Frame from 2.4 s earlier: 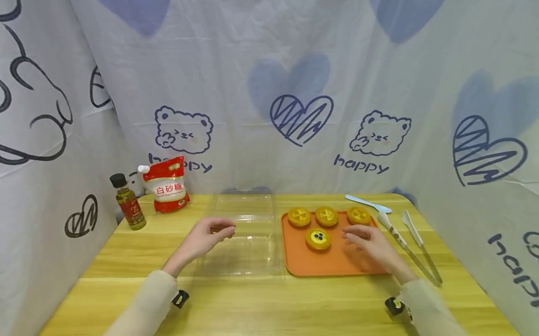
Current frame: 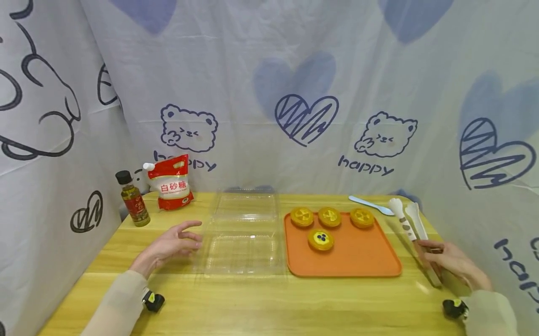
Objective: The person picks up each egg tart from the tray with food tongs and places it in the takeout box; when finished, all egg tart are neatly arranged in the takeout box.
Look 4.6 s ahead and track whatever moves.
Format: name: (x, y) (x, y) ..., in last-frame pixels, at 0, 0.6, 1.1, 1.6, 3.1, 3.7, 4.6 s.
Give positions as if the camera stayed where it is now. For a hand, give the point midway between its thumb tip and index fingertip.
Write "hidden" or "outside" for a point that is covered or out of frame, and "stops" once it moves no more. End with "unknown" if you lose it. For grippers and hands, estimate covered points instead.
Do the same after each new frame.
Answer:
white-tipped food tongs: (418, 238) (404, 230) (389, 223) (390, 225) (382, 226) (363, 223) (331, 219)
plain yellow egg tart: (362, 218) (362, 218) (362, 218) (362, 218) (354, 215) (335, 213) (303, 210)
right hand: (409, 245) (395, 237) (392, 229) (396, 232) (388, 228) (374, 226) (343, 220)

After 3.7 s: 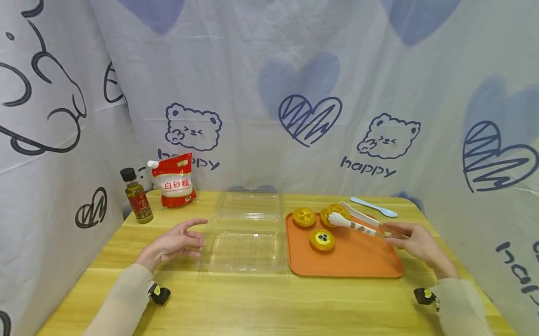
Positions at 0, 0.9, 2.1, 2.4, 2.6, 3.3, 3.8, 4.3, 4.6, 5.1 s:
white-tipped food tongs: (365, 223) (334, 218) (299, 222) (285, 228) (281, 231) (265, 237) (257, 237) (253, 238) (256, 236) (261, 237)
plain yellow egg tart: (337, 214) (305, 210) (269, 216) (258, 224) (253, 227) (237, 237) (230, 237) stops
right hand: (375, 227) (344, 221) (310, 225) (299, 229) (295, 230) (278, 235) (270, 234) (268, 234) (271, 232) (276, 234)

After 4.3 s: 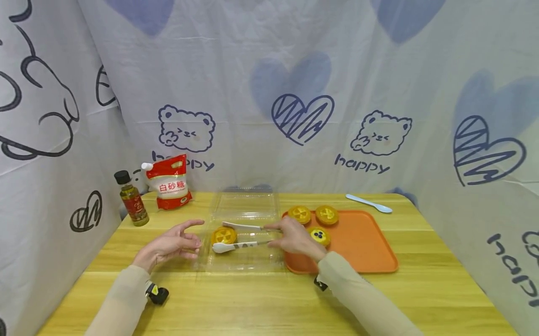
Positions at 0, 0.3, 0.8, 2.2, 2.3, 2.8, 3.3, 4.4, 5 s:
white-tipped food tongs: (249, 237) (251, 235) (257, 237) (271, 230) (275, 232) (301, 230) (322, 228) (347, 236) (349, 236)
right hand: (263, 233) (267, 231) (271, 233) (289, 231) (291, 231) (314, 230) (334, 229) (358, 235) (361, 232)

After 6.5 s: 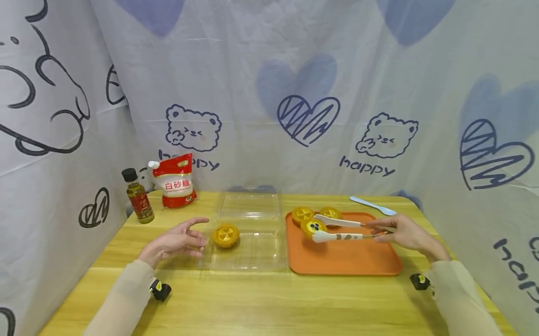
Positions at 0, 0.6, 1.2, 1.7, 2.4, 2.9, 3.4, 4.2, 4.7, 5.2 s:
white-tipped food tongs: (349, 231) (334, 225) (317, 228) (298, 233) (282, 238) (270, 245) (266, 247) (273, 244) (263, 247) (263, 247)
blueberry-topped egg tart: (314, 229) (299, 222) (281, 227) (263, 235) (250, 244) (241, 252) (237, 255) (238, 255) (230, 257) (230, 257)
right hand: (362, 229) (348, 224) (331, 226) (313, 230) (297, 234) (288, 237) (285, 238) (289, 235) (285, 236) (284, 236)

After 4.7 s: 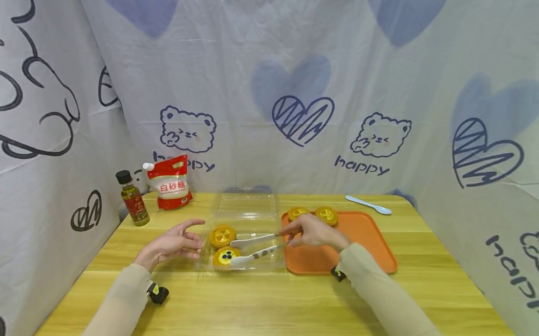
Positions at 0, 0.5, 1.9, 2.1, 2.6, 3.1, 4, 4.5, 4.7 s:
white-tipped food tongs: (259, 247) (260, 247) (304, 230) (311, 229) (327, 225) (342, 223) (358, 221) (354, 224) (354, 224)
right hand: (281, 236) (280, 237) (317, 228) (322, 227) (339, 227) (352, 226) (366, 224) stops

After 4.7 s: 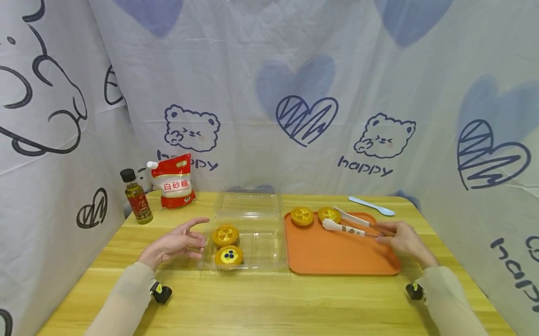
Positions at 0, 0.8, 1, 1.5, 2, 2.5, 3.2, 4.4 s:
white-tipped food tongs: (356, 225) (353, 223) (351, 223) (342, 222) (328, 222) (318, 222) (307, 225) (285, 232)
plain yellow egg tart: (329, 217) (324, 213) (321, 213) (312, 213) (295, 213) (285, 214) (274, 219) (253, 233)
right hand: (366, 228) (365, 226) (361, 226) (354, 225) (340, 224) (331, 223) (320, 225) (296, 229)

